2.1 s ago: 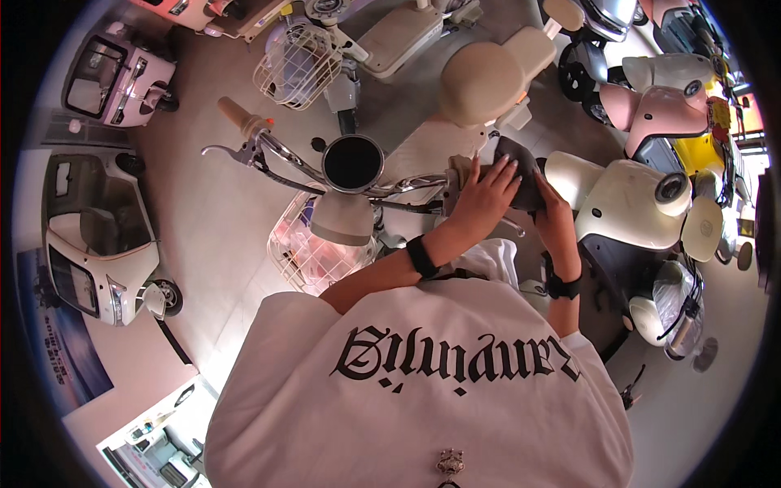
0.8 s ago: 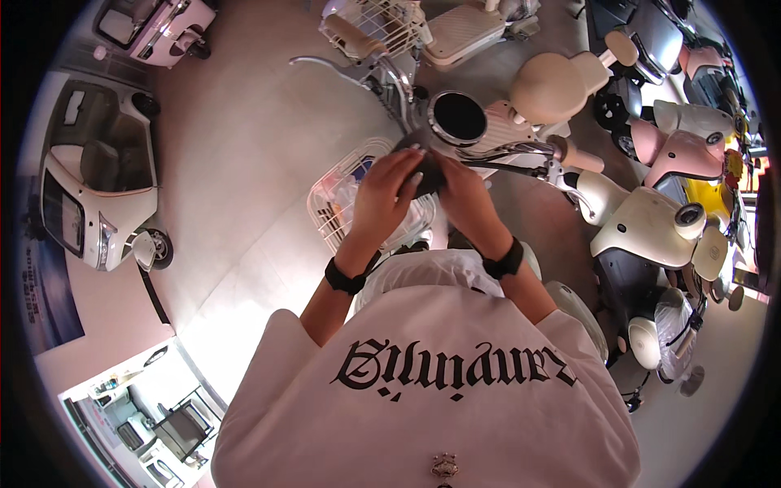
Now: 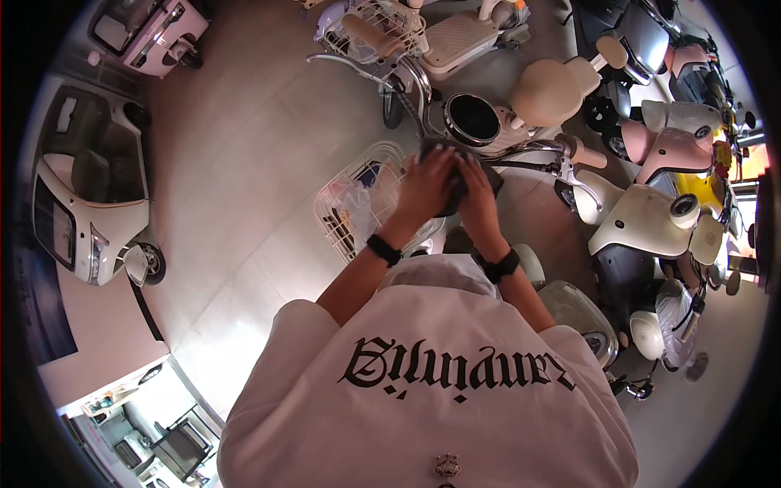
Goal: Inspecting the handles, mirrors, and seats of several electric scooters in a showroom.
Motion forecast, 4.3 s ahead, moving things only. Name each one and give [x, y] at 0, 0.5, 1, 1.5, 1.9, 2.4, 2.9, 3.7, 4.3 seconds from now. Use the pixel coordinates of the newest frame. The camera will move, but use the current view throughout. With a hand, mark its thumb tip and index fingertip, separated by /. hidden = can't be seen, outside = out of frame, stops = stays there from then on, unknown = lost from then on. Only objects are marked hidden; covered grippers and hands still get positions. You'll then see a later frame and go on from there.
dark gray cleaning cloth: [455, 177] [461, 176] [458, 178] [455, 177] [459, 172] [446, 173] [498, 195] [553, 440] [517, 429]
left hand: [450, 183]/[451, 158] [459, 188]/[467, 161] [446, 187]/[452, 158] [444, 187]/[449, 163] [448, 164]/[452, 144] [440, 147]/[425, 131] [481, 216]/[488, 206] [564, 425]/[579, 432] [537, 436]/[543, 449]
right hand: [460, 189]/[460, 158] [454, 203]/[469, 166] [443, 211]/[452, 174] [444, 214]/[453, 178] [451, 189]/[457, 158] [453, 200]/[460, 164] [495, 294]/[504, 277] [535, 447]/[540, 451] [516, 427]/[506, 417]

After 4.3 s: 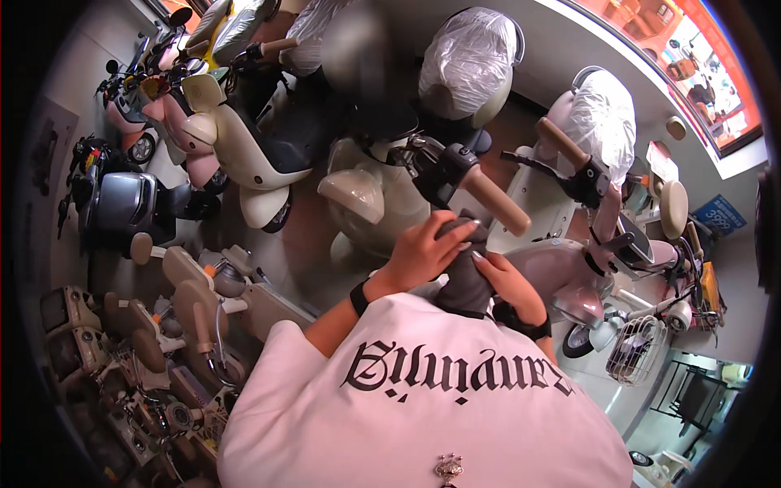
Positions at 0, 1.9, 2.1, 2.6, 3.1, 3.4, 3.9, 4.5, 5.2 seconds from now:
dark gray cleaning cloth: [465, 266] [521, 237] [517, 211] [466, 164] [452, 158] [459, 149] [445, 156] [492, 191] [540, 232]
left hand: [461, 239]/[474, 224] [509, 234]/[532, 210] [494, 210]/[506, 177] [465, 171]/[459, 130] [465, 189]/[454, 138] [457, 151]/[451, 126] [463, 191]/[462, 135] [477, 179]/[480, 142] [510, 230]/[539, 208]
right hand: [470, 256]/[466, 265] [546, 224]/[534, 211] [539, 184]/[526, 165] [475, 139]/[466, 136] [470, 143]/[472, 134] [478, 176]/[464, 134] [492, 186]/[476, 161] [472, 184]/[473, 163] [539, 231]/[538, 214]

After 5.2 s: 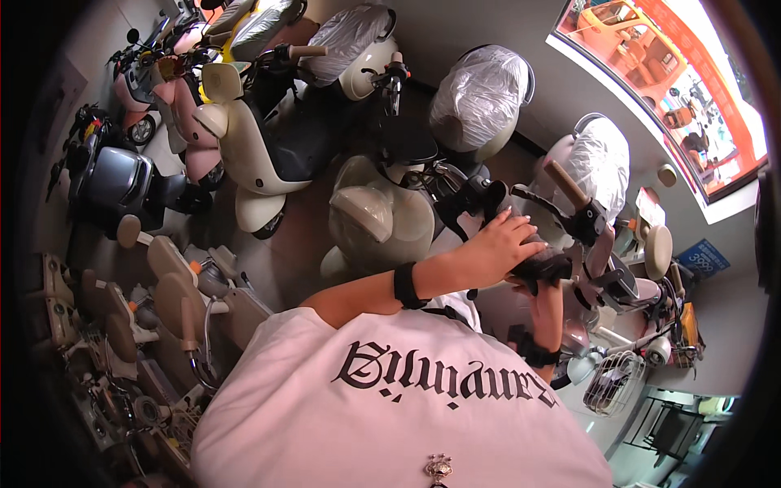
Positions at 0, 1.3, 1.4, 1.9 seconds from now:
dark gray cleaning cloth: [539, 264] [457, 215] [455, 225] [465, 243]
left hand: [514, 260]/[543, 241] [436, 258]/[457, 234] [433, 268]/[454, 244] [456, 272]/[469, 249]
right hand: [537, 263]/[537, 248] [465, 281]/[463, 245] [461, 290]/[460, 256] [482, 296]/[474, 271]

